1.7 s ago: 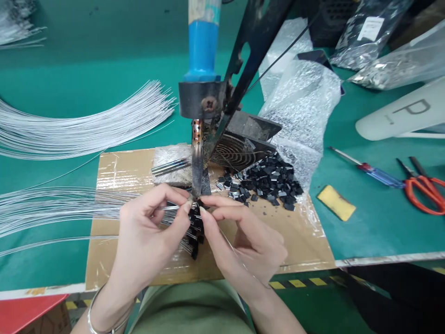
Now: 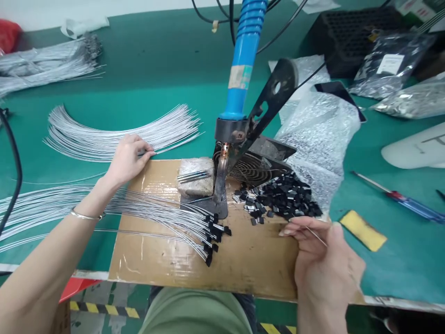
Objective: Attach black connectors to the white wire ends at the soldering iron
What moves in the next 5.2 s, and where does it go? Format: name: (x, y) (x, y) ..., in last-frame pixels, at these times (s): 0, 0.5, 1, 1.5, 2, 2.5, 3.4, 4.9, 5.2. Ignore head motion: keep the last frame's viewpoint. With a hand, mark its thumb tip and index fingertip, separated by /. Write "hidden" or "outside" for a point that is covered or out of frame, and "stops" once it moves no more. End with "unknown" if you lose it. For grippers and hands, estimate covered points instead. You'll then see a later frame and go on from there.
thin solder wire: (320, 238) (319, 241) (297, 250) (265, 281) (261, 272) (260, 265) (256, 254) (256, 249) (256, 249)
white wire pair: hidden (125, 143) (94, 211) (114, 210) (121, 212) (139, 204) (147, 210) (146, 206) (145, 212)
left hand: (155, 152)/(152, 156) (132, 143)/(128, 144) (145, 224)/(136, 236) (153, 239)/(155, 247) (174, 246)/(176, 240) (217, 237)/(212, 250) (211, 227)/(208, 238) (207, 229)/(207, 241) (205, 228)/(205, 236)
right hand: (335, 224)/(299, 225) (328, 223)/(297, 226) (266, 249)/(251, 258) (217, 262)/(223, 274) (220, 255)/(226, 268) (230, 240)/(225, 250) (223, 229)/(212, 229) (222, 229)/(216, 234) (222, 228)/(216, 231)

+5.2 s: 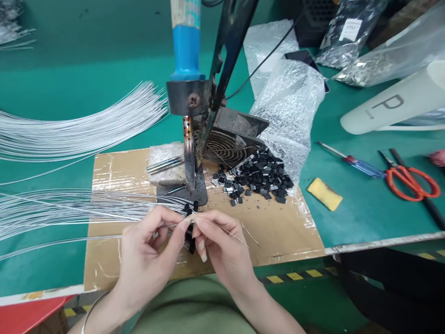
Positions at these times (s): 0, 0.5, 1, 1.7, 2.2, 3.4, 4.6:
thin solder wire: (233, 235) (233, 235) (233, 238) (231, 238) (232, 235) (235, 229) (277, 246)
white wire pair: (104, 219) (104, 223) (104, 225) (103, 228) (104, 224) (106, 222) (105, 228)
left hand: (182, 222)/(184, 229) (183, 224)/(184, 229) (184, 220)/(185, 225) (184, 219)/(186, 225) (183, 222)/(187, 229) (183, 226)/(186, 231) (182, 216)/(185, 216)
right hand: (197, 220)/(192, 224) (199, 218)/(194, 225) (200, 218)/(195, 225) (194, 219)/(191, 219) (195, 220)/(193, 222) (198, 223)/(199, 232) (236, 203)/(239, 200)

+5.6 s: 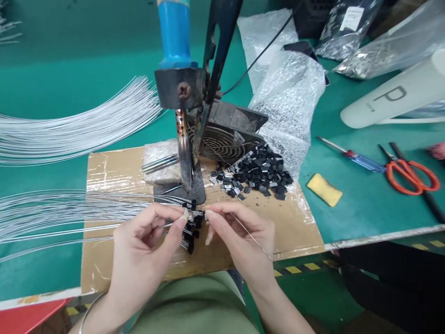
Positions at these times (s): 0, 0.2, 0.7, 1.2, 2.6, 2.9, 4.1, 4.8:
thin solder wire: (250, 236) (242, 239) (242, 239) (223, 210) (231, 226) (231, 226) (232, 229) (232, 230)
white wire pair: (97, 226) (98, 225) (101, 223) (103, 218) (97, 210) stops
small black connector: (204, 215) (194, 215) (193, 216) (190, 209) (189, 191) stops
left hand: (184, 218)/(185, 222) (188, 222)/(190, 228) (189, 221)/(189, 229) (188, 215)/(189, 222) (181, 199)/(181, 204) stops
right hand: (205, 213)/(206, 214) (196, 214)/(196, 216) (197, 214)/(195, 218) (230, 212)/(209, 193) (207, 206)/(214, 221) (207, 206)/(214, 221) stops

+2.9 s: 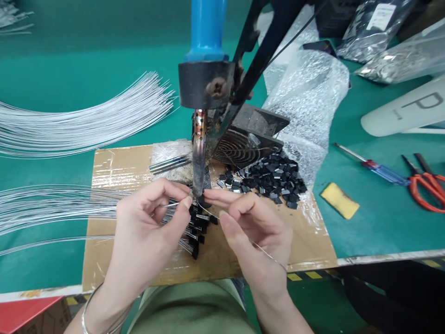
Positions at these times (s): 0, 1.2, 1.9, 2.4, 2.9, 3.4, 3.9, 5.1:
thin solder wire: (243, 237) (244, 239) (245, 241) (245, 245) (244, 247) (241, 252) (240, 254) (238, 254)
right hand: (217, 212)/(225, 229) (214, 213)/(224, 229) (213, 213)/(222, 226) (213, 213)/(221, 228) (212, 214)/(219, 229) (211, 218)/(218, 232) (208, 219)/(214, 232) (208, 218)/(213, 229)

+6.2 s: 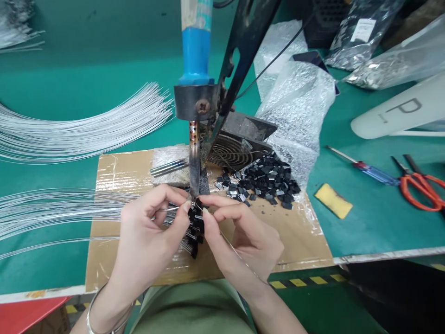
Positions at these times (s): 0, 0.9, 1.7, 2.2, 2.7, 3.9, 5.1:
thin solder wire: (233, 249) (232, 247) (238, 247) (289, 209) (283, 210) hidden (276, 269)
left hand: (188, 204)/(191, 213) (188, 207)/(189, 214) (184, 206)/(186, 213) (122, 161)/(122, 161) (110, 135)/(112, 137) unknown
right hand: (206, 216)/(209, 226) (206, 215)/(208, 225) (211, 215)/(212, 222) (328, 205)/(272, 194) (310, 201)/(265, 197) (300, 185)/(251, 187) (241, 227)/(218, 244)

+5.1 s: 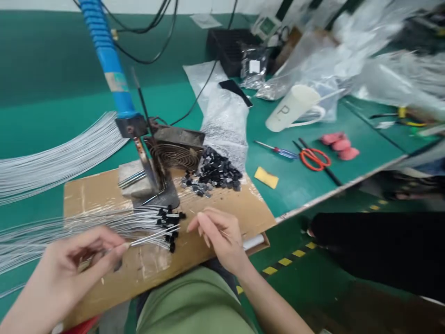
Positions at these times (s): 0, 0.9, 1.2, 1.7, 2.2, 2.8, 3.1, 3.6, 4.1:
thin solder wire: (226, 236) (205, 242) (200, 243) (199, 242) (205, 222) (197, 230) (194, 228) (197, 228) (197, 226)
white wire pair: (90, 255) (54, 252) (53, 249) (67, 253) (73, 248) (76, 246) (75, 247) (76, 248) (76, 243)
right hand: (197, 212)/(186, 234) (177, 235)/(183, 252) (175, 239)/(181, 251) (174, 237)/(177, 249) (187, 215)/(182, 231) (172, 221)/(163, 226) (166, 226)/(162, 228) (167, 227)/(165, 231) (168, 226)/(167, 233)

